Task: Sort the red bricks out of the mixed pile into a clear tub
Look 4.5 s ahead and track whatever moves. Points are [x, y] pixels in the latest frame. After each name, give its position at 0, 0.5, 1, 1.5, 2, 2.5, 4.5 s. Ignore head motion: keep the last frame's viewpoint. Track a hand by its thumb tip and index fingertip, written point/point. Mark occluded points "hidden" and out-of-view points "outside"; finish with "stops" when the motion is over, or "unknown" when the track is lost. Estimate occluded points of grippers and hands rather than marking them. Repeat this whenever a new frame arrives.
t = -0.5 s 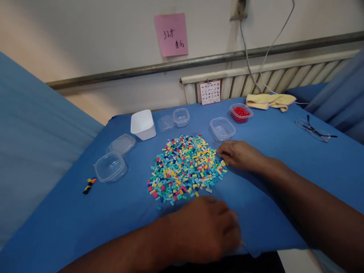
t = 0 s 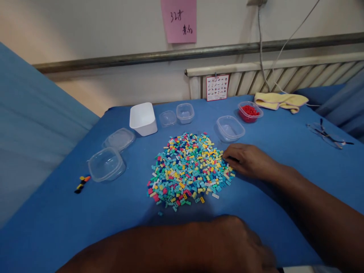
small teal brick: hidden [238, 134] [230, 133] stops
left hand: outside [253, 267]/[244, 263] outside/[263, 268] outside/[262, 267] outside/[252, 271] [269, 265]/[268, 263] outside
right hand: [227, 160]/[225, 162] [240, 136]/[238, 135] [242, 134]/[238, 132] [223, 167]/[216, 165] [216, 180]/[203, 160] [186, 213]/[170, 189] [165, 188]/[159, 167]

